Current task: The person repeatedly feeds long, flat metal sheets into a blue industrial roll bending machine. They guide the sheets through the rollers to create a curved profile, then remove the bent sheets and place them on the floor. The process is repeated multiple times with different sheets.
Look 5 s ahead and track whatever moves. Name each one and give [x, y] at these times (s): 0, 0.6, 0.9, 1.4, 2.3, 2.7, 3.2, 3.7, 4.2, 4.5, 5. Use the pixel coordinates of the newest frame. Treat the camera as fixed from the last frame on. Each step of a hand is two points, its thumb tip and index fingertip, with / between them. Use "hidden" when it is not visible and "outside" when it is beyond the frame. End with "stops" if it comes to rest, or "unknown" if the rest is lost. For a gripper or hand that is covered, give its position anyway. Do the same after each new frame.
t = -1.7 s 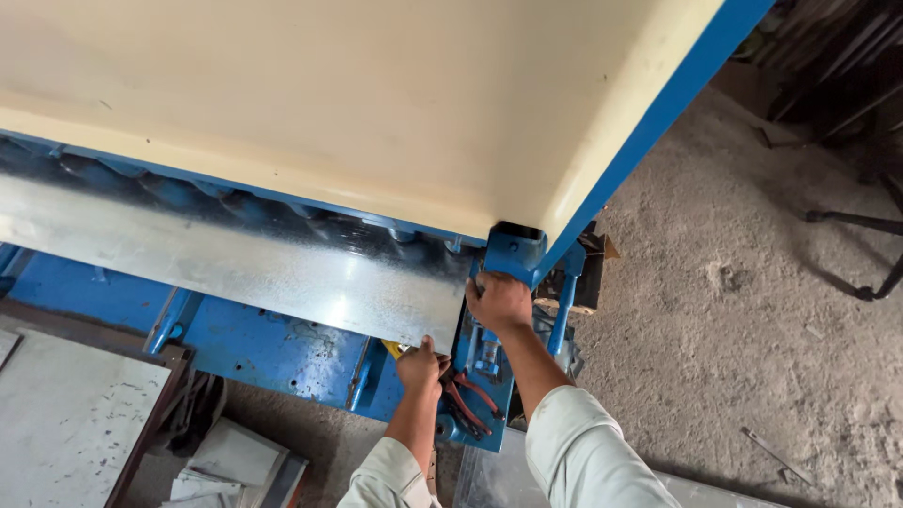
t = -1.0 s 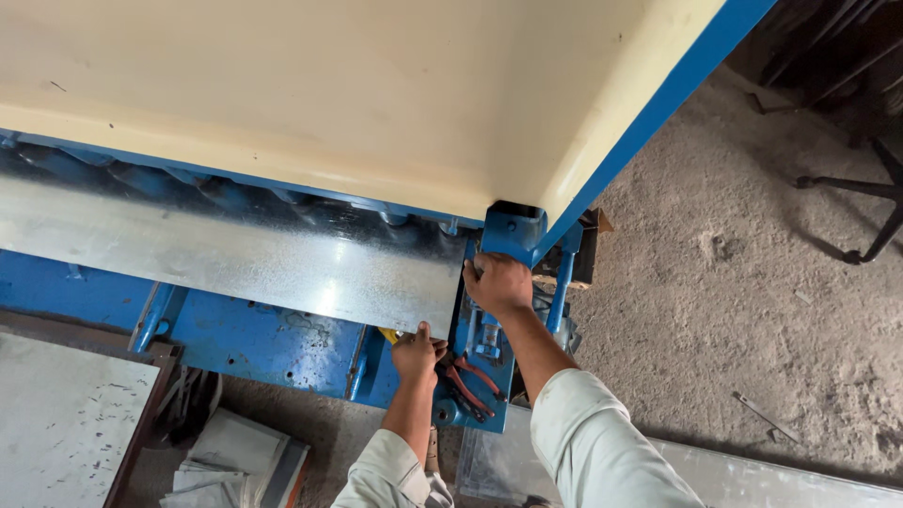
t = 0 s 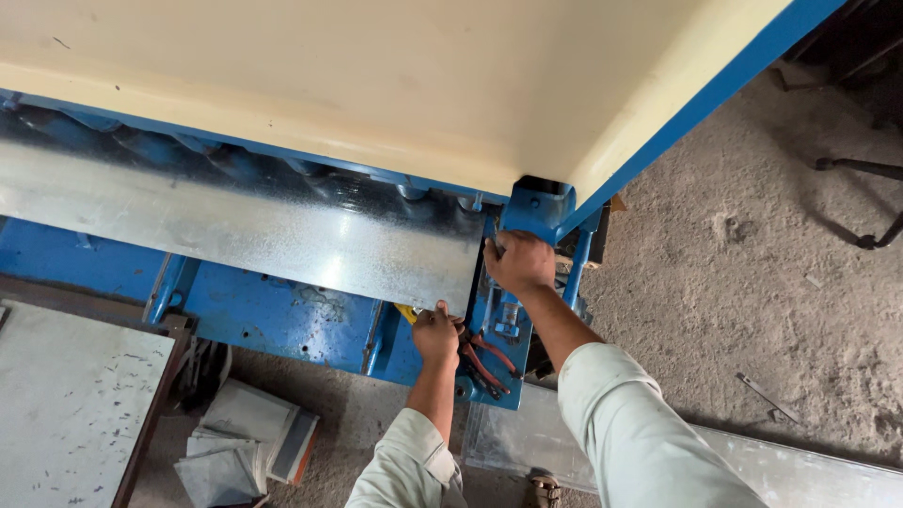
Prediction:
long galvanized metal sheet: [251, 223] [259, 221] [262, 217] [261, 220] [269, 221] [252, 219] [267, 219] [299, 230] stops
left hand: [440, 301]/[449, 311] [443, 301]/[450, 313] [442, 299]/[449, 311] [461, 304]/[465, 304] [463, 306]/[466, 306] [462, 309]/[464, 314] [464, 305]/[468, 305] [468, 295]/[467, 308] stops
right hand: [490, 241]/[504, 257] [491, 242]/[506, 257] [496, 246]/[506, 253] [495, 246]/[505, 255] [499, 248]/[509, 257] [495, 247]/[506, 253] [507, 243]/[518, 257] stops

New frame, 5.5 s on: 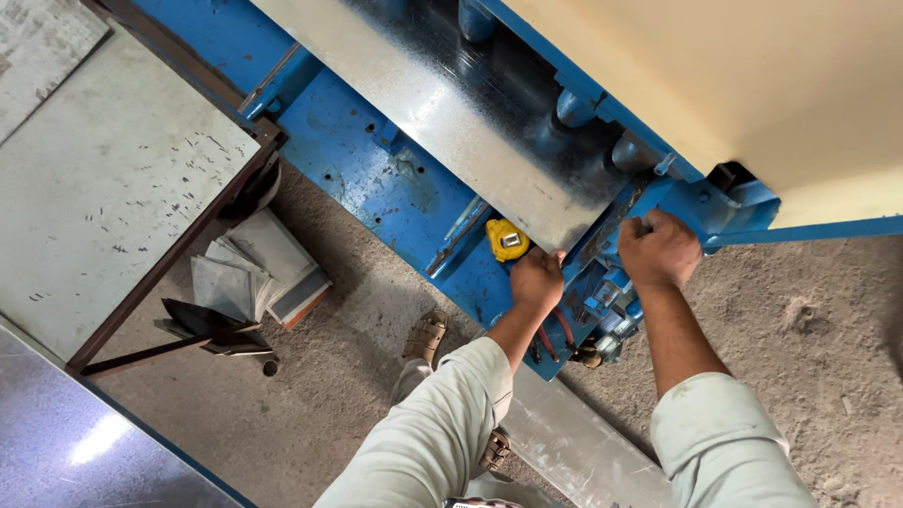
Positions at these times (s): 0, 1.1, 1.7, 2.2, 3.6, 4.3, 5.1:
long galvanized metal sheet: [426, 96] [417, 83] [409, 70] [407, 74] [377, 45] [352, 54] [172, 243]
left hand: [558, 249]/[554, 257] [558, 249]/[553, 257] [562, 250]/[555, 260] [548, 250]/[539, 262] [544, 252]/[535, 264] [546, 250]/[543, 248] [406, 437]/[418, 425]
right hand: [641, 220]/[646, 242] [639, 219]/[646, 240] [640, 220]/[646, 235] [629, 217]/[635, 227] [625, 222]/[630, 229] [626, 225]/[637, 243] [526, 438]/[504, 432]

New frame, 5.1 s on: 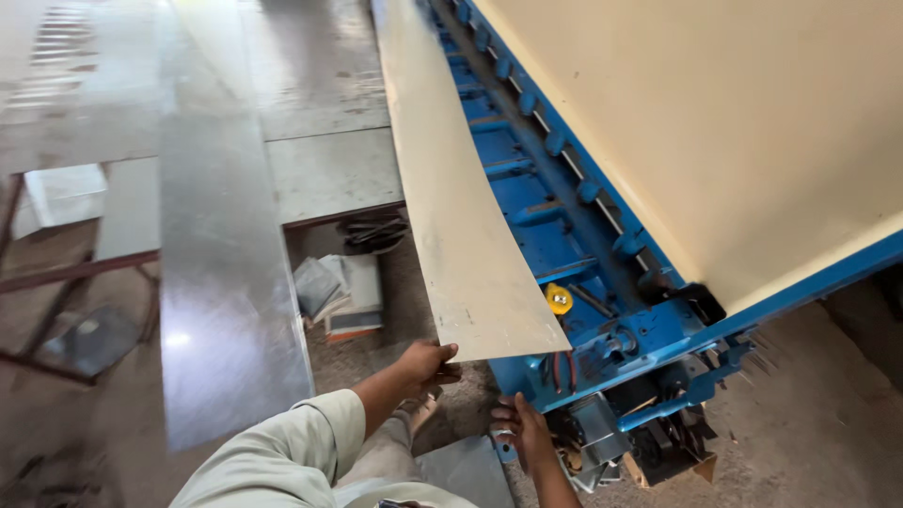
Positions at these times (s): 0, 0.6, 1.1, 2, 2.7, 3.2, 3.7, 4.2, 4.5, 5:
long galvanized metal sheet: [444, 176] [447, 301] outside outside outside hidden hidden [514, 473] stops
left hand: [454, 345]/[459, 351] outside outside outside unknown
right hand: [521, 393]/[500, 400] outside/[537, 502] outside outside unknown

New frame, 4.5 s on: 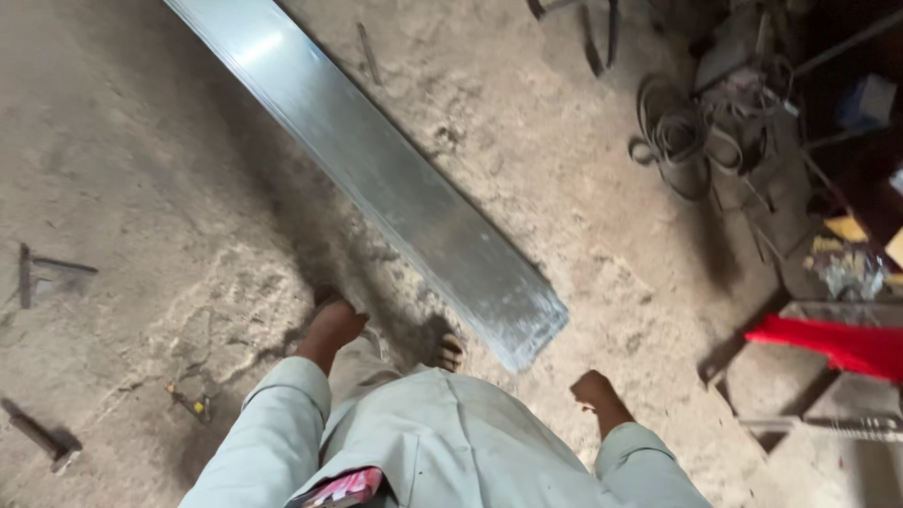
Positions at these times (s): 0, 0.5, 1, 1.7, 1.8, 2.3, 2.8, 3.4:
left hand: [371, 315]/[356, 317] [302, 247]/[294, 249] [252, 125]/[242, 131] [93, 20]/[91, 35] outside/[59, 3] outside outside outside
right hand: [569, 390]/[576, 399] [446, 177]/[448, 172] [437, 116]/[445, 112] outside outside outside outside outside

